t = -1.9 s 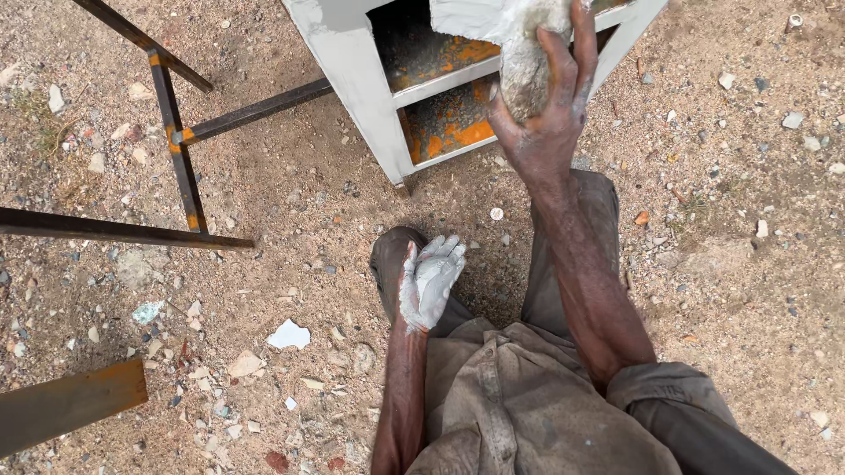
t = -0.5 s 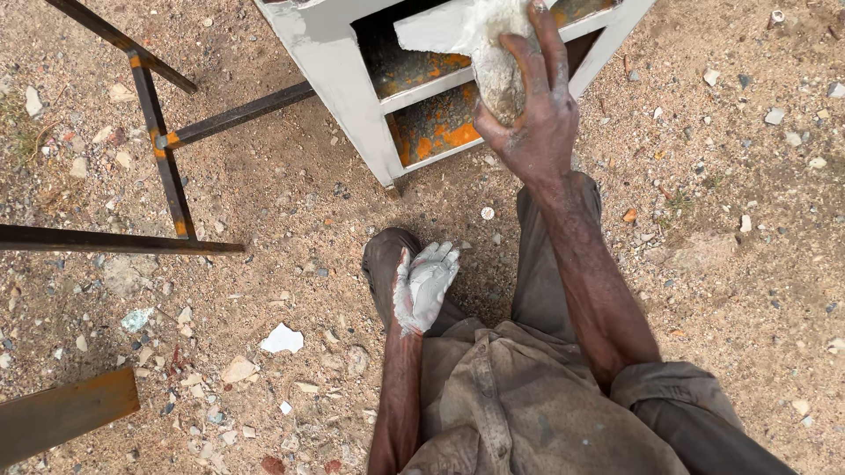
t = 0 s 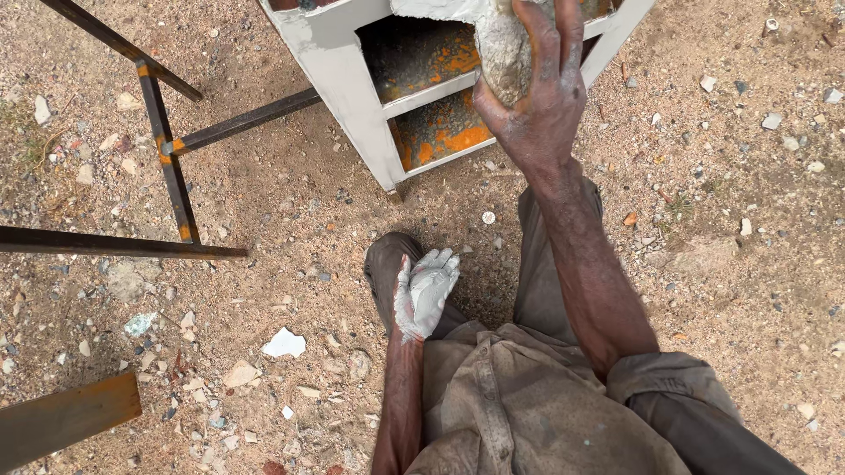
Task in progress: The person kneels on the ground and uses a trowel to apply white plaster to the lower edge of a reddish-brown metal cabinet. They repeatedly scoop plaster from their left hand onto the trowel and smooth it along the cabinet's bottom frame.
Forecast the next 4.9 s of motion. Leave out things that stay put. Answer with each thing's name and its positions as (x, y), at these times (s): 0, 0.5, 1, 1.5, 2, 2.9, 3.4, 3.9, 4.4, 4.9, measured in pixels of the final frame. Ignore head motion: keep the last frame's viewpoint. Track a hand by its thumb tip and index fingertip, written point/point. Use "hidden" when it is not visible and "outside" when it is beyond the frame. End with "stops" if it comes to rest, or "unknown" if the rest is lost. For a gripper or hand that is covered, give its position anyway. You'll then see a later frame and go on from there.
wide plaster-coated putty scraper: (499, 24) (565, 29) (534, 14) (543, 2) (527, 32) (558, 53) (454, 225) (468, 246) (626, 106) (593, 19)
lump of white plaster: (428, 288) (431, 285) (429, 294) (436, 287) (436, 286) (428, 265) (432, 197) (449, 200) (438, 253) (428, 285)
left hand: (403, 260)/(436, 251) (408, 254)/(441, 246) (406, 265)/(439, 256) (413, 256)/(447, 248) (413, 255)/(448, 248) (399, 236)/(428, 219) (382, 194)/(431, 154) (423, 161)/(452, 148) (414, 212)/(449, 206) (407, 250)/(438, 242)
right hand: (487, 81)/(526, 19) (536, 86)/(591, 34) (509, 51)/outside (516, 57)/(572, 1) (513, 85)/(555, 26) (533, 140)/(573, 75) (494, 278)/(484, 224) (498, 285)/(481, 237) (613, 162)/(625, 111) (577, 42)/outside

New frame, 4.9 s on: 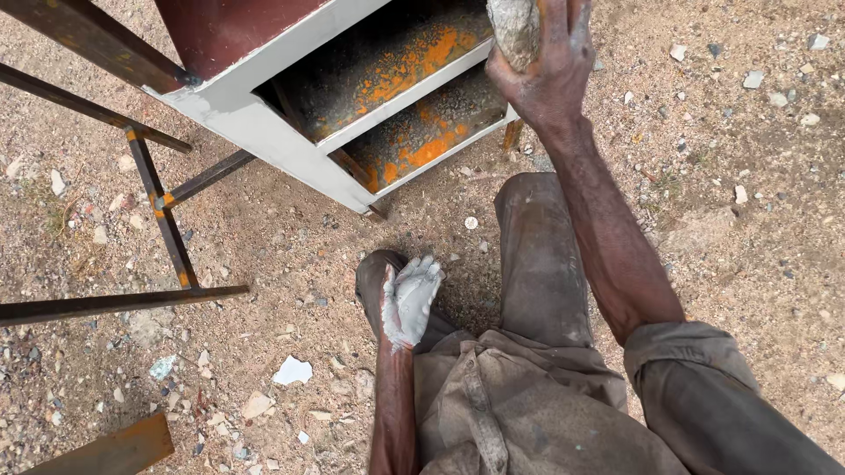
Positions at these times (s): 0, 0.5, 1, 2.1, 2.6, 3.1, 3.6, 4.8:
wide plaster-coated putty scraper: (512, 24) (520, 11) outside (523, 8) outside (558, 157) (477, 225) (604, 3)
lump of white plaster: (413, 300) (421, 298) (418, 305) (423, 294) (423, 302) (421, 237) (384, 230) (426, 242)
left hand: (387, 269)/(419, 256) (397, 266)/(429, 255) (393, 272)/(425, 262) (399, 263)/(431, 253) (399, 267)/(431, 258) (376, 216)/(421, 180) (323, 230)/(364, 174) (375, 223)/(415, 185)
right hand: (506, 47)/outside (509, 62)/outside (499, 44)/outside (513, 69)/(546, 0) (504, 50)/outside (591, 182)/(544, 153) (507, 269)/(477, 219) (589, 83)/outside

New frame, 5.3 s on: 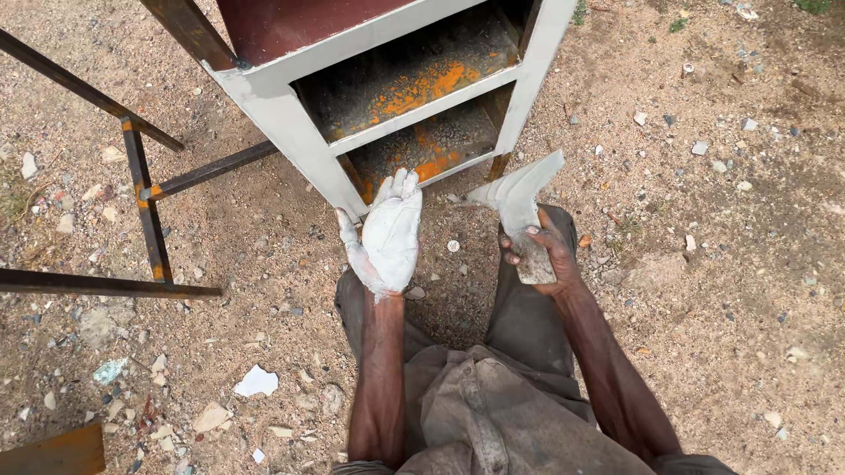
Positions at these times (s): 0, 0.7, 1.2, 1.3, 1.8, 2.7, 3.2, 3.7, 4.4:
wide plaster-coated putty scraper: (520, 206) (450, 296) (435, 314) (440, 305) (400, 283) (371, 319) (438, 263) (410, 182) (384, 170)
lump of white plaster: (391, 234) (421, 292) (415, 311) (420, 303) (384, 286) (352, 280) (309, 313) (343, 321) (366, 357)
left hand: (337, 210)/(394, 176) (386, 227)/(430, 212) (317, 249)/(370, 223) (321, 249)/(382, 232) (352, 267)/(393, 239) (338, 255)/(358, 251) (277, 290)/(313, 274) (314, 296)/(347, 281) (340, 334)/(369, 321)
right hand: (528, 226)/(514, 203) (481, 272)/(437, 304) (463, 292)/(427, 327) (470, 286)/(431, 319) (434, 328)/(405, 278) (398, 334)/(381, 306) (471, 266)/(437, 267) (409, 219)/(421, 185) (377, 187)/(393, 159)

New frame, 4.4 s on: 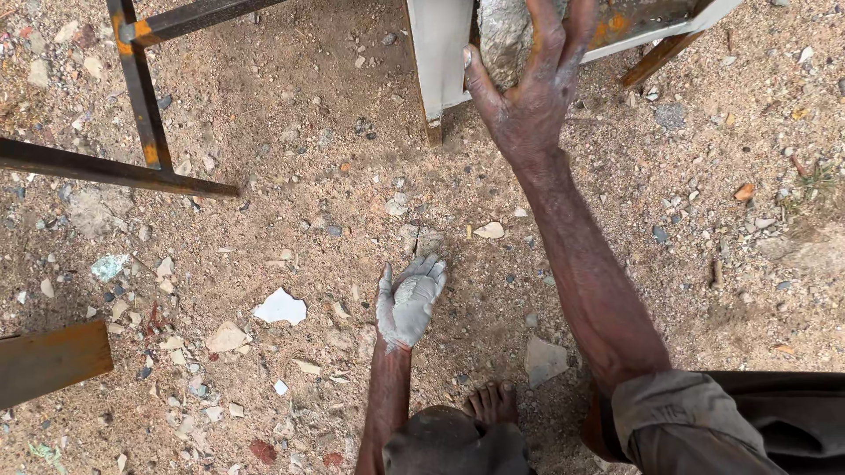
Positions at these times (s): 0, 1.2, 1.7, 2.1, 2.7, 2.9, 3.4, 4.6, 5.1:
wide plaster-coated putty scraper: (506, 29) (522, 21) (509, 17) (528, 19) (544, 17) (548, 16) (541, 31) (552, 32) (546, 28)
lump of white plaster: (415, 298) (426, 308) (427, 313) (430, 311) (430, 316) (430, 314) (429, 317) (418, 316) (420, 328)
left hand: (385, 267)/(423, 255) (398, 277)/(434, 265) (400, 278)/(437, 268) (403, 279)/(439, 269) (406, 282)/(440, 273) (405, 277)/(444, 266) (405, 279)/(442, 270) (393, 280)/(431, 269) (396, 288)/(433, 277)
right hand: (478, 63)/(537, 2) (501, 71)/(564, 10) (490, 66)/(547, 10) (502, 66)/outside (517, 65)/(577, 21) (519, 67)/(588, 4) (513, 53)/outside (530, 92)/(581, 27) (525, 63)/outside

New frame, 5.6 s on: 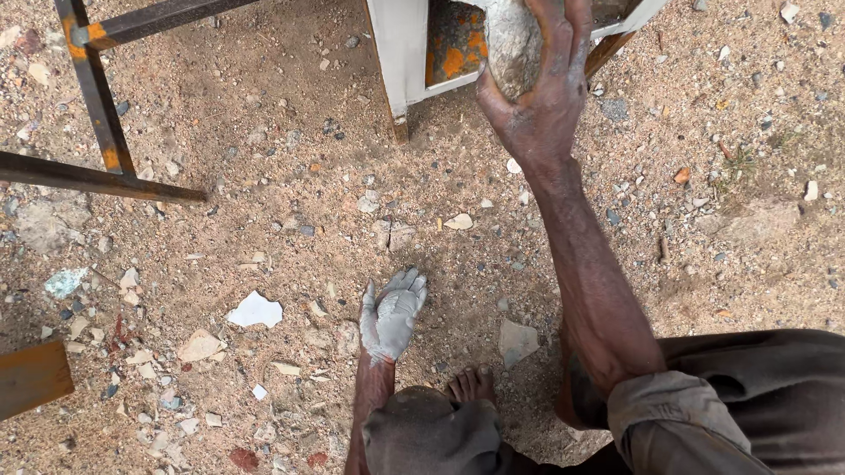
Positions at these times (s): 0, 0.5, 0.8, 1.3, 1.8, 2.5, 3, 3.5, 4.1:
wide plaster-coated putty scraper: (511, 32) (497, 38) (540, 95) (405, 240) (611, 4) (547, 63) (554, 180) (501, 189) (566, 160)
lump of white plaster: (395, 314) (395, 319) (376, 269) (363, 230) (377, 266) (375, 269) (371, 248) (418, 203) (433, 216)
left hand: (368, 280)/(404, 268) (368, 285)/(403, 272) (335, 243)/(373, 213) (303, 230)/(347, 175) (324, 245)/(367, 207) (319, 249)/(365, 202) (307, 223)/(376, 175) (401, 194)/(412, 161) (408, 175)/(430, 173)
right hand: (487, 72)/(539, 7) (480, 73)/(523, 3) (537, 146)/(538, 87) (447, 287)/(414, 236) (658, 71)/outside (611, 136)/(557, 45) (576, 197)/(541, 175) (522, 221)/(499, 180) (610, 165)/(557, 175)

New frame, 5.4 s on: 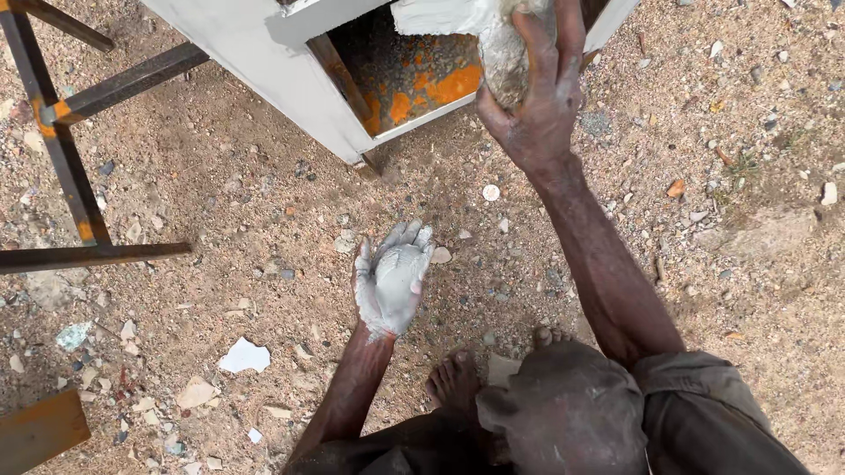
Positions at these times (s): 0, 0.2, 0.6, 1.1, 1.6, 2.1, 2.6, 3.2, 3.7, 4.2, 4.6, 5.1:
wide plaster-coated putty scraper: (499, 26) (534, 33) (518, 20) (513, 48) (520, 15) (530, 39) (523, 17) (519, 26) (511, 64) (465, 223) (500, 186) (378, 116)
lump of white plaster: (397, 277) (399, 280) (400, 277) (407, 271) (408, 275) (414, 271) (408, 272) (412, 273) (411, 261) (412, 209) (375, 235) (398, 258)
left hand: (360, 241)/(402, 219) (363, 241)/(405, 223) (366, 241)/(408, 225) (375, 231)/(415, 216) (379, 237)/(417, 222) (383, 234)/(425, 219) (380, 232)/(417, 221) (383, 236)/(422, 223) (376, 218)/(415, 197) (347, 197)/(391, 156) (313, 233)/(362, 175) (349, 236)/(393, 204)
right hand: (490, 81)/(521, 19) (510, 88)/(557, 29) (505, 67)/outside (497, 103)/(531, 36) (509, 73)/outside (513, 97)/(547, 31) (505, 73)/outside (502, 77)/outside (500, 102)/(525, 14) (482, 254)/(455, 202) (516, 241)/(505, 182) (451, 149)/(424, 104)

